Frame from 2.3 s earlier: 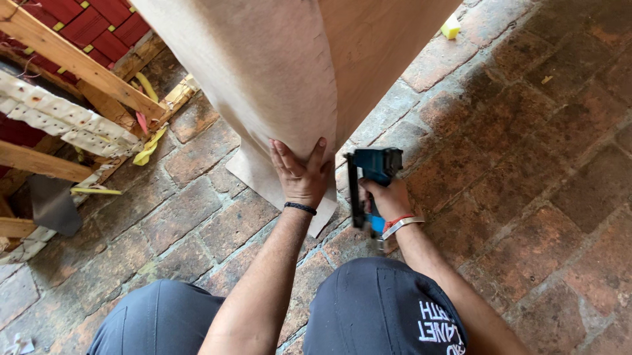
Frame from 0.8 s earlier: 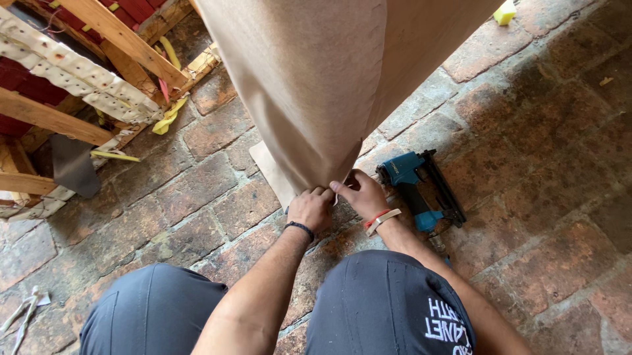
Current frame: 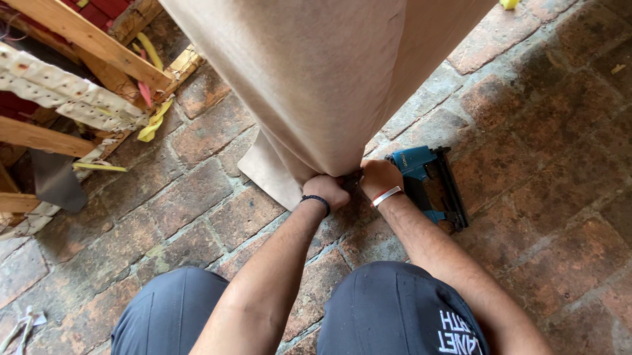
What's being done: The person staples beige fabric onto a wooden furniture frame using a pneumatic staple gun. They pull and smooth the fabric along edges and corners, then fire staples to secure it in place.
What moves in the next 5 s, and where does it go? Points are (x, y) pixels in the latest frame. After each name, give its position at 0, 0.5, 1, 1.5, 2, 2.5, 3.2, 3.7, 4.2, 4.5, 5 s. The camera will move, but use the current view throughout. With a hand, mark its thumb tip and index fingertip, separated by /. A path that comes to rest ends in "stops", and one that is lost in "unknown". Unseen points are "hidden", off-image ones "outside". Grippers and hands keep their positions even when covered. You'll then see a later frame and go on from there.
blue pneumatic staple gun: (429, 185) (429, 185) (424, 154) (421, 170) (252, 283) hidden hidden hidden hidden hidden hidden
beige upholstery fabric: (301, 84) (303, 78) (342, 33) outside outside outside outside hidden hidden hidden hidden
plywood furniture frame with yellow foam edge: (415, 44) (415, 44) (415, 44) (415, 44) (415, 44) (415, 44) (415, 44) outside hidden hidden hidden
left hand: (347, 192)/(348, 182) (340, 184)/(344, 178) (348, 167)/(351, 164) (372, 252)/(367, 243) outside unknown
right hand: (363, 172)/(360, 169) (362, 172)/(362, 172) (415, 176)/(437, 159) (407, 158)/(408, 165) (272, 256)/(287, 243) unknown

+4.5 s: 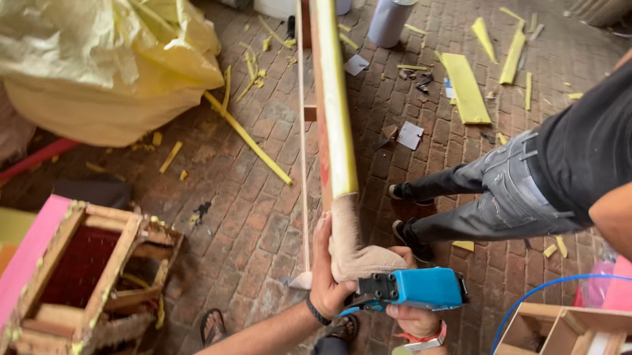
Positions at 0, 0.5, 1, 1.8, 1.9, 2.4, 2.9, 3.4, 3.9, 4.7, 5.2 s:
blue pneumatic staple gun: (410, 291) (448, 292) (453, 303) (403, 295) (357, 265) (100, 190) (35, 292) (169, 312) (192, 312) outside (243, 316)
beige upholstery fabric: (355, 251) (413, 264) (401, 262) (331, 317) stops
plywood furniture frame with yellow foam edge: (326, 118) (338, 135) (359, 141) (368, 151) stops
blue air hose: (348, 312) (400, 337) outside (275, 322) (226, 304) outside outside outside outside outside outside
left hand: (354, 285)/(324, 217) (404, 292)/(365, 223) (400, 290)/(380, 227) (300, 254)/(302, 238) (261, 250)/(261, 238) (122, 275)/(127, 274) (130, 326)/(137, 326) (232, 273)/(235, 270) (258, 264)/(262, 270) (238, 299)/(252, 302) (249, 309)/(257, 304)
right hand: (393, 305)/(388, 251) (435, 311)/(422, 252) (442, 320)/(448, 253) (385, 309)/(389, 287) (344, 281)/(346, 262) (106, 210)/(102, 199) (53, 273)/(34, 284) (159, 278)/(155, 314) (180, 281)/(183, 311) outside (217, 328)/(240, 317)

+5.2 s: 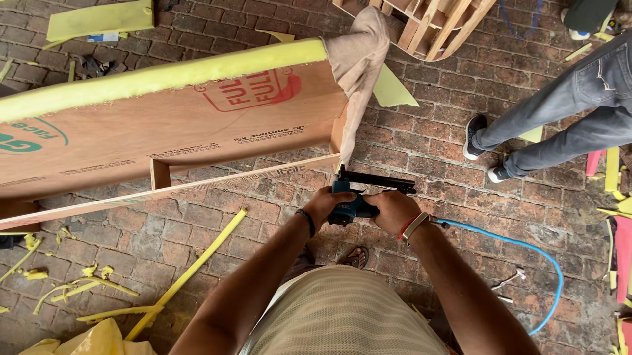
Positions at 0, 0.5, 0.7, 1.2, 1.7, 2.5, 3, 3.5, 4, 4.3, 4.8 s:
blue pneumatic staple gun: (361, 197) (346, 198) (357, 194) (395, 179) (399, 165) (361, 160) (353, 164) stops
beige upholstery fabric: (359, 67) (359, 67) (359, 67) (359, 67) (359, 67) (329, 131) (317, 122) (334, 124) (337, 116) stops
blue air hose: (543, 252) (472, 290) (476, 257) (483, 197) (487, 157) (402, 159) (389, 162) (373, 166) stops
left hand: (355, 195)/(349, 195) (345, 193)/(340, 193) (354, 187)/(348, 188) (388, 177)/(382, 184) (374, 188)/(365, 185) (326, 169)/(326, 165) (314, 167)/(312, 160) (320, 167)/(322, 166) (335, 153)/(331, 154) (325, 156)/(323, 154) (326, 154)/(322, 153)
right hand: (373, 221)/(362, 204) (359, 229)/(353, 205) (370, 224)/(361, 200) (417, 198)/(398, 183) (414, 181)/(400, 166) (362, 165)/(359, 158) (325, 121)/(313, 117) (336, 134)/(331, 126) (339, 128)/(332, 126) (349, 126)/(339, 116) (336, 127)/(330, 119)

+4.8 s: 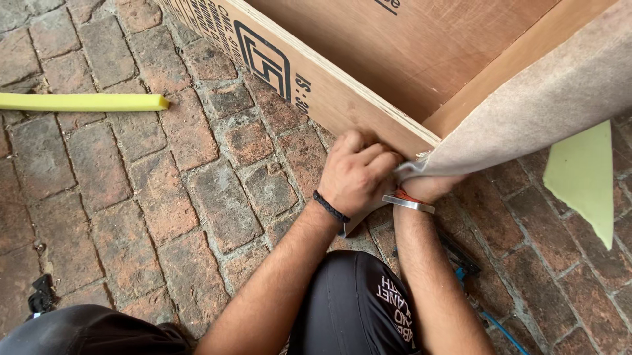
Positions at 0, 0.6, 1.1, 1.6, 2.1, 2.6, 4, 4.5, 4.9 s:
blue pneumatic staple gun: (454, 258) (454, 258) (454, 258) (431, 253) (402, 230) (388, 218) (376, 256) (384, 244) (399, 230)
beige upholstery fabric: (528, 104) (505, 99) (515, 102) (499, 109) (513, 105) (515, 100) (521, 76) (521, 79) (542, 77)
blue air hose: (508, 333) (508, 333) (508, 333) (520, 351) outside outside outside (480, 345) (504, 345)
left hand: (397, 172)/(394, 160) (393, 161)/(385, 154) (385, 165)/(389, 148) (388, 160)/(387, 143) (389, 161)/(389, 146) (382, 157)/(392, 143) (405, 148)/(405, 135) (415, 146)/(396, 129) (416, 148)/(396, 129)
right hand: (470, 146)/(468, 126) (472, 153)/(476, 131) (454, 172)/(474, 146) (394, 258)/(435, 236) (394, 251)/(411, 215) (378, 238)/(398, 200) (471, 157)/(502, 130) (376, 255)/(390, 234) (390, 249)/(414, 212)

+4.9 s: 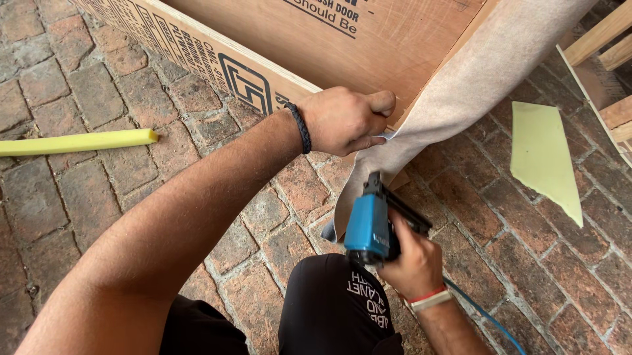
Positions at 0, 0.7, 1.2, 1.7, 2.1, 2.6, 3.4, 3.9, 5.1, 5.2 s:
blue pneumatic staple gun: (381, 223) (378, 202) (393, 212) (398, 226) (408, 232) (408, 232) (401, 232) (435, 226) (408, 196) (408, 201)
beige upholstery fabric: (479, 79) (482, 66) (480, 65) (496, 42) (495, 45) (510, 41) (507, 51) (562, 61) outside outside
blue air hose: (489, 316) (494, 298) (511, 293) hidden hidden hidden hidden hidden outside outside
left hand: (383, 146)/(365, 132) (379, 143)/(363, 133) (374, 143)/(366, 134) (422, 97)/(405, 99) (431, 82)/(408, 96) (431, 74)/(414, 91) (445, 62)/(435, 83) (460, 93)/(442, 115) (512, 78)/(480, 113) (513, 78)/(482, 112)
right hand: (376, 244)/(393, 206) (364, 222)/(391, 183) (386, 233)/(405, 196) (387, 205)/(409, 189) (506, 94)/(465, 67) (524, 132)/(531, 80) (377, 253)/(399, 230) (420, 255)/(449, 217) (374, 244)/(429, 203) (375, 250)/(428, 201)

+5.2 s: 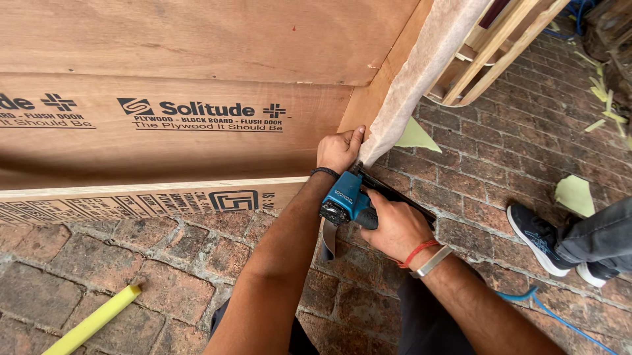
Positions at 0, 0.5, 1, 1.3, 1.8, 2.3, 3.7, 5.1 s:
blue pneumatic staple gun: (365, 199) (365, 213) (356, 204) (365, 250) (350, 256) (356, 245) (369, 250) (362, 245)
beige upholstery fabric: (413, 84) (406, 91) (384, 93) (366, 88) (366, 73) (384, 84) (392, 88) (392, 86)
blue air hose: (553, 316) (556, 314) (505, 287) (496, 284) (482, 280) (471, 276) (524, 271) (512, 275)
left hand: (369, 119)/(363, 135) (368, 119)/(362, 137) (355, 125)/(349, 137) (335, 133)/(331, 144) (329, 137)/(324, 151) (336, 131)/(336, 145) (355, 116)/(350, 139) (350, 106)/(348, 130)
right hand: (364, 233)/(369, 192) (370, 241)/(368, 199) (355, 235)/(358, 198) (367, 289)/(357, 237) (357, 291)/(342, 253) (356, 281)/(347, 244) (416, 99)/(383, 85) (350, 220)/(363, 199)

